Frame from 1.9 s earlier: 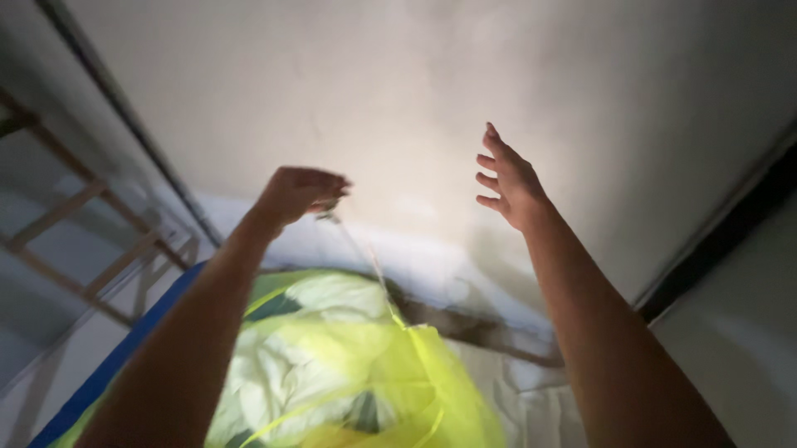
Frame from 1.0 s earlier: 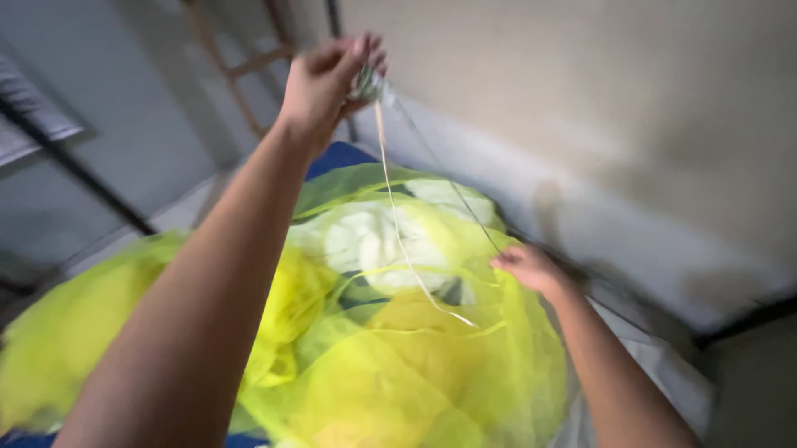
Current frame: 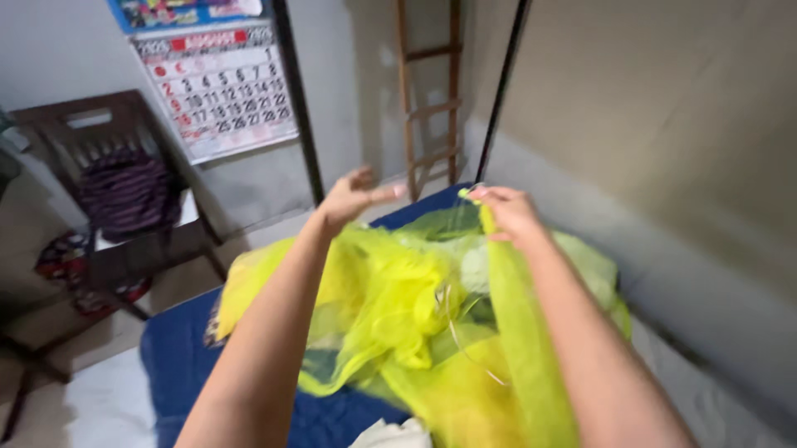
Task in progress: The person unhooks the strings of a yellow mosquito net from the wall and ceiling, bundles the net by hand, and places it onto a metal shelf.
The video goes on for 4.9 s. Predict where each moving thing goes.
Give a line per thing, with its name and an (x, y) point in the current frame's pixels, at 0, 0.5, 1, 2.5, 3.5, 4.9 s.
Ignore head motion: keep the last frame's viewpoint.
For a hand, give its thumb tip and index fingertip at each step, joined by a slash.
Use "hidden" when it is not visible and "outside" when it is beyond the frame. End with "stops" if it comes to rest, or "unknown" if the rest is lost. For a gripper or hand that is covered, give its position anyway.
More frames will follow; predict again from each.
yellow mosquito net: (417, 311) (408, 307) (393, 286) (377, 226) (386, 247) (464, 279)
left hand: (396, 193)/(366, 171) (310, 193)/(287, 178) (285, 170)/(267, 160) (459, 255)/(466, 282) (413, 292)/(449, 238) (478, 257)/(487, 231)
right hand: (478, 193)/(474, 194) (432, 190)/(430, 194) (369, 170)/(368, 176) (412, 300)/(405, 301) (439, 297)/(443, 277) (584, 263)/(621, 259)

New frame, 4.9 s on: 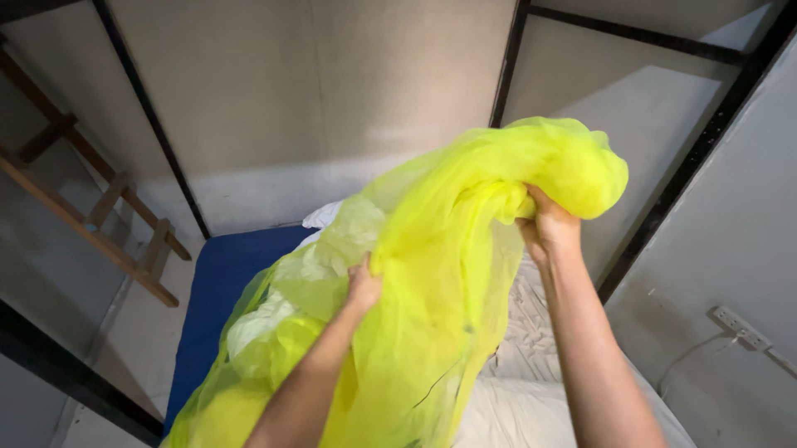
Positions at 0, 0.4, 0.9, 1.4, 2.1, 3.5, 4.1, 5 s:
yellow mosquito net: (423, 286) (393, 282) (418, 288) (428, 248) (418, 281) (510, 191) (530, 130) outside
left hand: (391, 268)/(370, 245) (399, 205)/(388, 176) (454, 263)/(392, 168) (387, 183)/(371, 161) (457, 197)/(399, 112) (519, 68)/(502, 3) outside outside
right hand: (527, 180)/(533, 161) (445, 265)/(495, 189) (496, 172)/(499, 155) (520, 171)/(554, 150) (477, 150)/(482, 130) (577, 56)/(607, 9) outside outside

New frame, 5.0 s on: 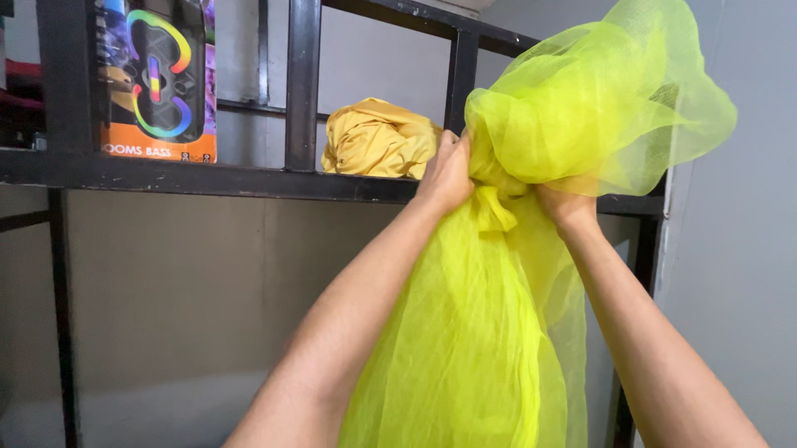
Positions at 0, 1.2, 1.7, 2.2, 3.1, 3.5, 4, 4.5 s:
yellow mosquito net: (504, 230) (358, 226) (369, 239) (360, 234) (362, 231) (369, 230) (359, 211) (367, 207)
left hand: (461, 180)/(471, 130) (330, 180)/(344, 142) (332, 167)/(334, 146) (353, 177)/(354, 156) (358, 198)/(352, 150) (366, 186)/(357, 146) (356, 170)/(357, 138) (360, 223)/(356, 120)
right hand: (521, 155)/(540, 127) (349, 135)/(347, 114) (464, 214)/(488, 213) (372, 229)/(397, 212) (384, 171)/(380, 164) (377, 235)/(440, 183) (376, 205)/(374, 151) (363, 100)/(362, 94)

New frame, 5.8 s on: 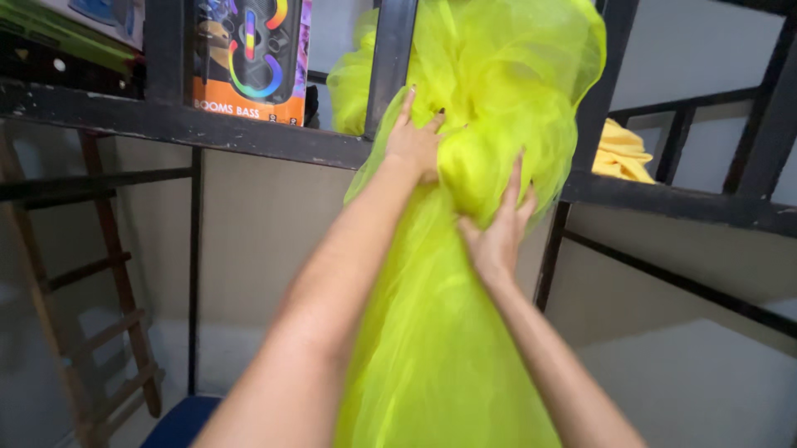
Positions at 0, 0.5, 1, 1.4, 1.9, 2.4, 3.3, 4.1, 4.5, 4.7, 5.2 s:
yellow mosquito net: (461, 199) (479, 190) (474, 198) (483, 207) (450, 191) (462, 181) (470, 192) (459, 179) (458, 188) (462, 173) (456, 155)
left hand: (437, 175)/(459, 131) (455, 244)/(473, 124) (444, 199)/(452, 105) (466, 180)/(439, 117) (443, 157)/(454, 110) (450, 221)/(469, 95) (468, 133)/(463, 121) (462, 188)/(456, 95) (462, 142)/(438, 119) (454, 124)/(440, 115) (496, 145)/(475, 45)
right hand: (459, 221)/(523, 167) (476, 93)/(470, 62) (484, 101)/(506, 64) (530, 209)/(625, 158) (480, 183)/(503, 121) (462, 116)/(469, 82) (504, 224)/(549, 162) (452, 136)/(461, 115) (520, 134)/(595, 84) (479, 195)/(587, 137) (523, 88)/(538, 60)

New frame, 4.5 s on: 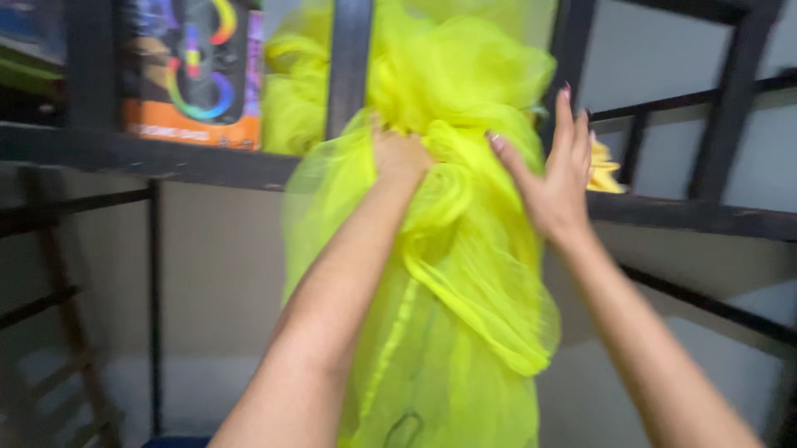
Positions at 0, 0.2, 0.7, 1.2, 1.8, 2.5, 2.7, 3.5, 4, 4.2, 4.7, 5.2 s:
yellow mosquito net: (436, 199) (438, 186) (431, 172) (430, 184) (440, 190) (442, 176) (439, 171) (465, 154) (475, 133) (484, 127) (475, 137) (479, 158)
left hand: (437, 154)/(413, 130) (429, 135)/(415, 126) (469, 163)/(444, 64) (455, 207)/(450, 100) (475, 186)/(442, 114) (300, 197)/(350, 154) (332, 224)/(391, 194) (439, 106)/(436, 105) (458, 114)/(451, 75) (446, 142)/(422, 31) (420, 190)/(492, 82) (460, 148)/(465, 79)
right hand: (493, 151)/(563, 99) (455, 213)/(557, 153) (494, 103)/(508, 76) (456, 138)/(461, 96) (461, 278)/(518, 207) (492, 119)/(480, 83) (449, 142)/(438, 116) (474, 265)/(582, 198) (538, 89)/(552, 49) (477, 46)/(500, 36) (423, 151)/(435, 120) (520, 201)/(643, 123)

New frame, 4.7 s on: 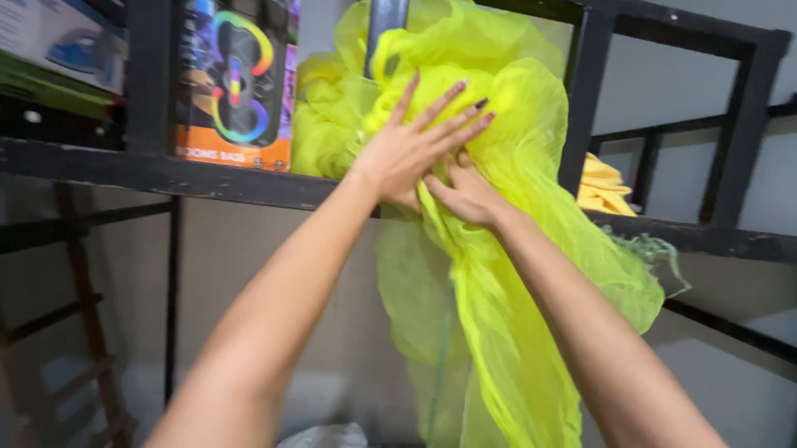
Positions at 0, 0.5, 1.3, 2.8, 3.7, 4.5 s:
yellow mosquito net: (473, 168) (479, 185) (502, 170) (467, 130) (429, 139) (452, 112)
left hand: (423, 214)/(487, 123) (461, 175)/(467, 114) (459, 244)/(493, 124) (443, 215)/(433, 121) (432, 175)/(411, 111) (424, 141)/(431, 95)
right hand: (427, 178)/(439, 149) (509, 229)/(619, 164) (443, 136)/(462, 92) (462, 118)/(476, 84) (485, 199)/(547, 104) (460, 150)/(467, 125)

